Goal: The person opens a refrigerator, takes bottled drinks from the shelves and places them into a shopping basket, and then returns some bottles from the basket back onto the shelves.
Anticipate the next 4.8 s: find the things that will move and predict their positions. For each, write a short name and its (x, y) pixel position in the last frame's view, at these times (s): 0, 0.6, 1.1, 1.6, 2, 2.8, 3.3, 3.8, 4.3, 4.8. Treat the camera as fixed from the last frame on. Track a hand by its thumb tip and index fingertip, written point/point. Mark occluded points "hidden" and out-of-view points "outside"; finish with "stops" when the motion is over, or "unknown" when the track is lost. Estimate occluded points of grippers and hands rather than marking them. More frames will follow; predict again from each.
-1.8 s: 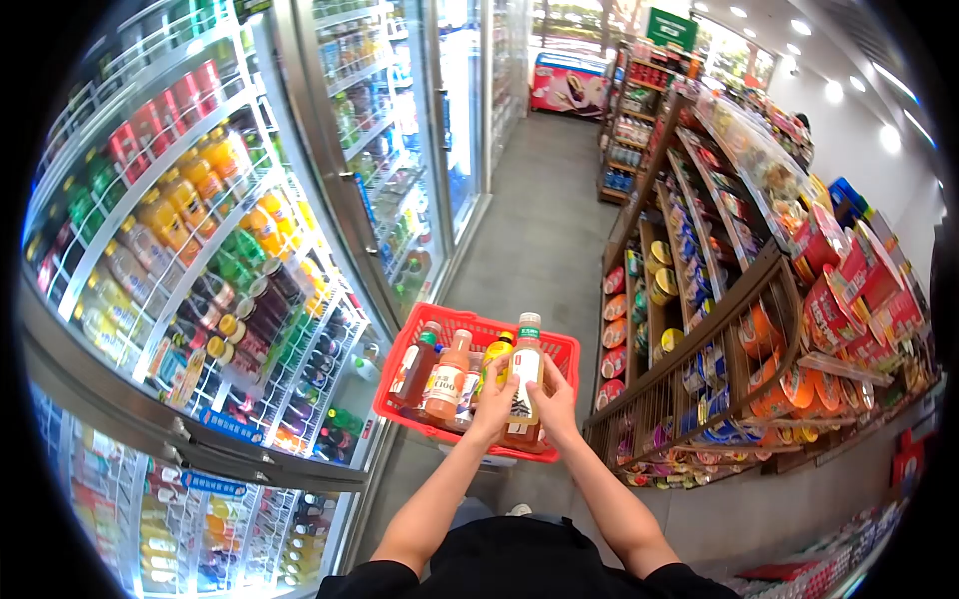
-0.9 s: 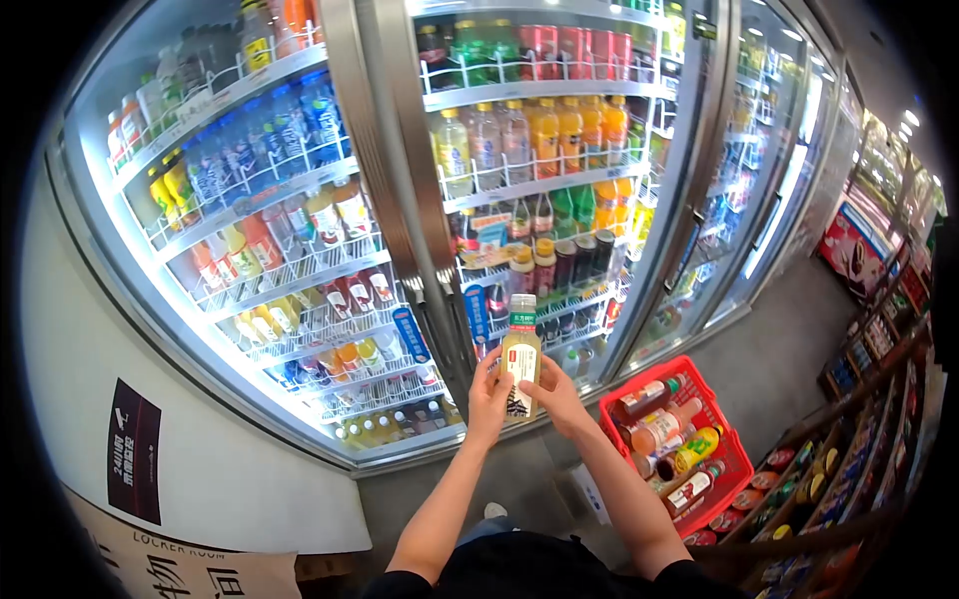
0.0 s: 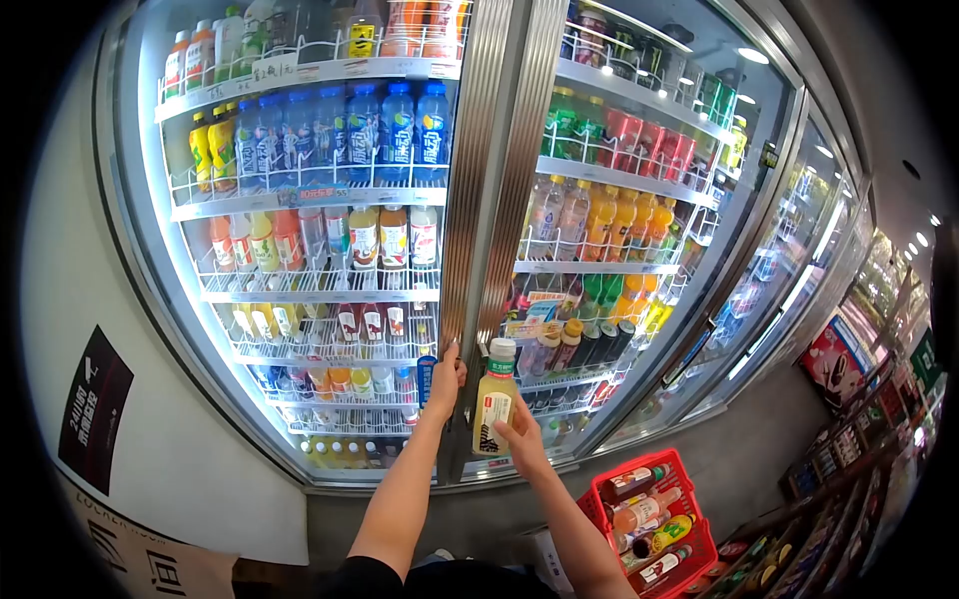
pale green tea bottle with white label: (494, 401) (552, 433) (520, 492) (480, 556) outside outside (329, 506) (293, 466) (241, 400) (237, 359)
glass refrigerator door: (315, 247) (335, 257) (306, 387) (266, 533) outside hidden (94, 390) stops
left hand: (453, 343)/(455, 375) (455, 367)/(456, 396) (440, 464)/(444, 498) (372, 580)/outside outside outside (309, 540)/(298, 517) (281, 501)/(270, 474) (240, 417)/(233, 399) (237, 377)/(230, 367)
right hand: (496, 422)/(508, 388) (551, 456)/(560, 420) unknown

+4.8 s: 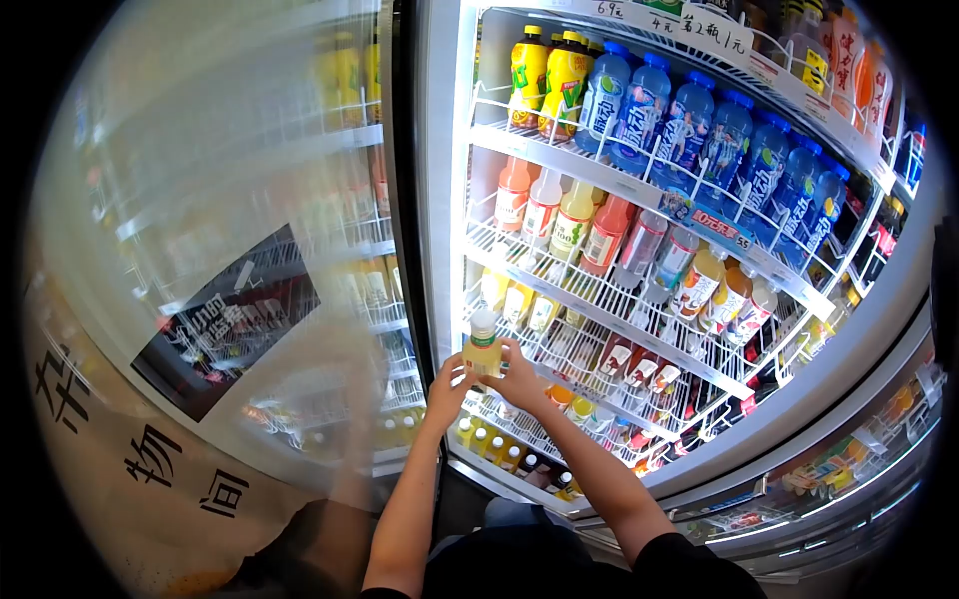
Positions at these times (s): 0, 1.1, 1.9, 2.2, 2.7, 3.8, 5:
pale green tea bottle with white label: (481, 350) (479, 289) (481, 295) stops
left hand: (473, 374)/(465, 354) (478, 323)/(463, 299) (483, 339)/(472, 318) (487, 371)/(481, 351) (519, 412)/(525, 388) outside outside
right hand: (479, 376)/(498, 342) (474, 302)/(492, 274) (493, 318)/(499, 297) (510, 353)/(506, 348) (581, 442)/(567, 430) outside unknown

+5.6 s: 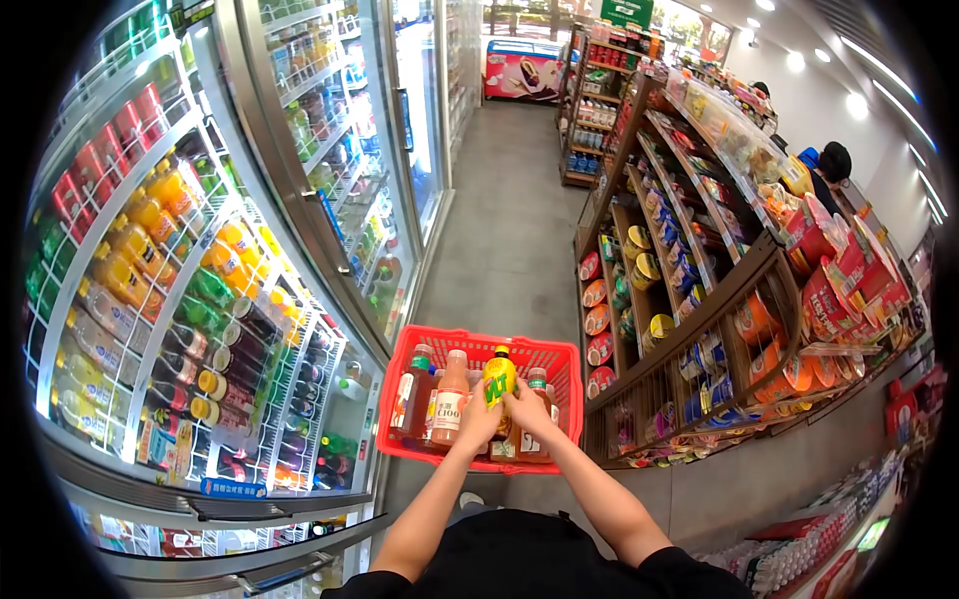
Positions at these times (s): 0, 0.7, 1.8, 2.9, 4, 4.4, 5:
yellow lemon tea bottle: (499, 388) (498, 396) (471, 448) (257, 532) (247, 526) (259, 533) outside
left hand: (500, 402)/(485, 380) (508, 404)/(492, 382) (483, 473)/(447, 458) (210, 557)/(211, 550) (192, 542)/(214, 540) (231, 575)/(258, 576) outside
right hand: (504, 394)/(511, 379) (509, 394)/(514, 384) (489, 461)/(472, 430) (264, 552)/(241, 518) (250, 547)/(228, 512) (267, 556)/(242, 521) outside

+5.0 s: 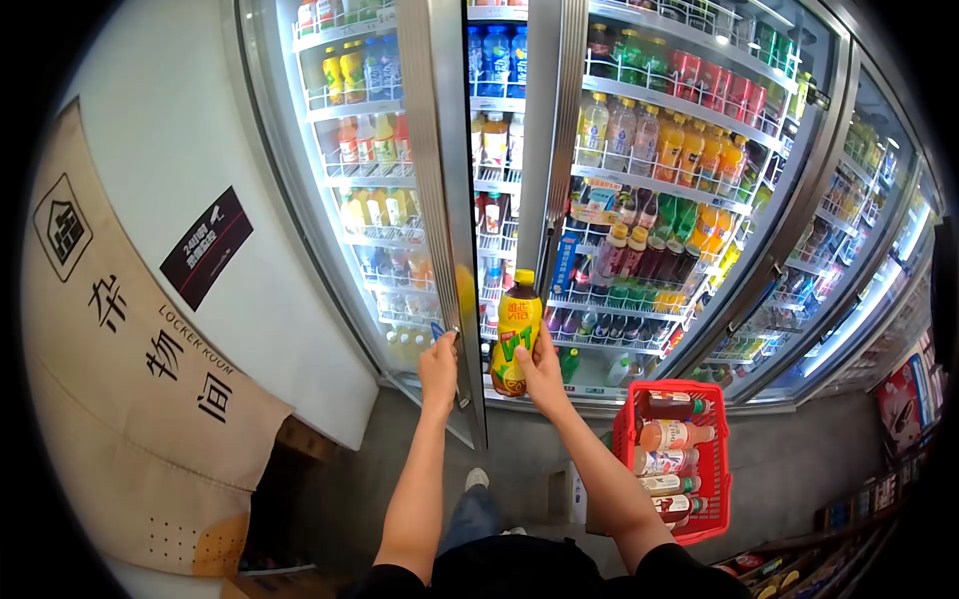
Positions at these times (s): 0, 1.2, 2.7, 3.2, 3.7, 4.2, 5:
yellow lemon tea bottle: (515, 335) (378, 350) (352, 138) (332, 78) (323, 62) (338, 64) (346, 71)
glass refrigerator door: (382, 210) (187, 202) stops
left hand: (446, 334)/(455, 357) (366, 355)/(363, 343) (349, 149)/(341, 145) (329, 91)/(324, 87) (319, 72)/(318, 68) (334, 79)/(331, 78) (348, 121)/(343, 117)
right hand: (517, 347)/(534, 317) (388, 358)/(395, 322) (360, 157)/(366, 129) (339, 95)/(345, 69) (331, 75)/(334, 54) (338, 81)/(351, 66) (374, 117)/(376, 104)

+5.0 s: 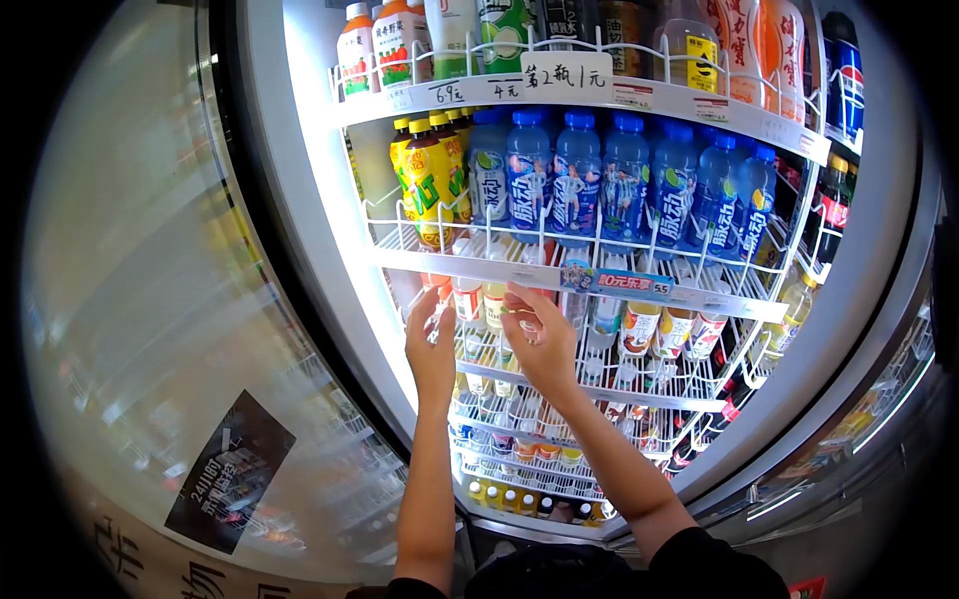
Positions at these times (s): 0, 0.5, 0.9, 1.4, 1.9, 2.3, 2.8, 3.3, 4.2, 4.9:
left hand: (449, 310)/(434, 292) (557, 423)/(549, 403) (653, 494)/(651, 474) (682, 585)/(687, 572) outside outside unknown
right hand: (508, 319)/(512, 287) (615, 438)/(618, 410) (690, 507)/(693, 483) outside/(733, 585) outside unknown

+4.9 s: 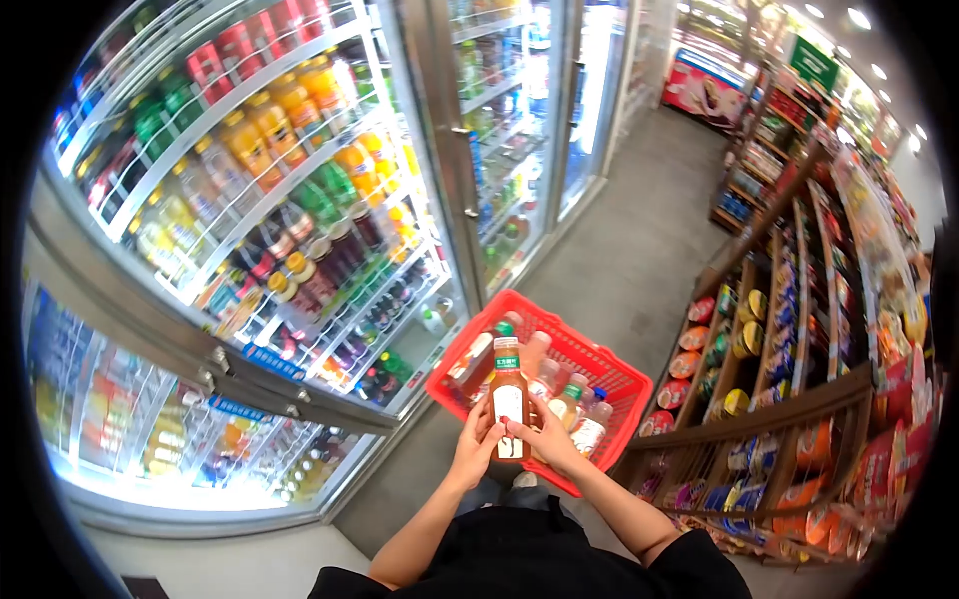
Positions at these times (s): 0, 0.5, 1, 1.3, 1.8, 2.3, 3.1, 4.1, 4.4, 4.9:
reddish-brown tea bottle with horse label: (508, 401) (385, 398) (292, 388) (270, 386) (272, 405) (272, 410) (316, 521) (270, 563) (260, 575) (262, 589)
glass refrigerator door: (172, 427) (172, 427) (172, 427) (83, 421) (85, 415) (88, 443) (153, 575) hidden hidden hidden
left hand: (501, 425)/(488, 396) (375, 428)/(360, 401) (219, 411)/(227, 403) (202, 379)/(221, 392) (204, 381)/(214, 404) (221, 425)/(233, 448) outside outside outside/(237, 592) outside/(238, 591)
right hand: (509, 424)/(521, 393) (383, 412)/(389, 383) (286, 399)/(288, 378) (262, 394)/(268, 374) (263, 416)/(267, 395) (265, 423)/(269, 400) (320, 539)/(306, 510) (272, 584)/(258, 552) (262, 594)/(251, 566) outside/(247, 575)

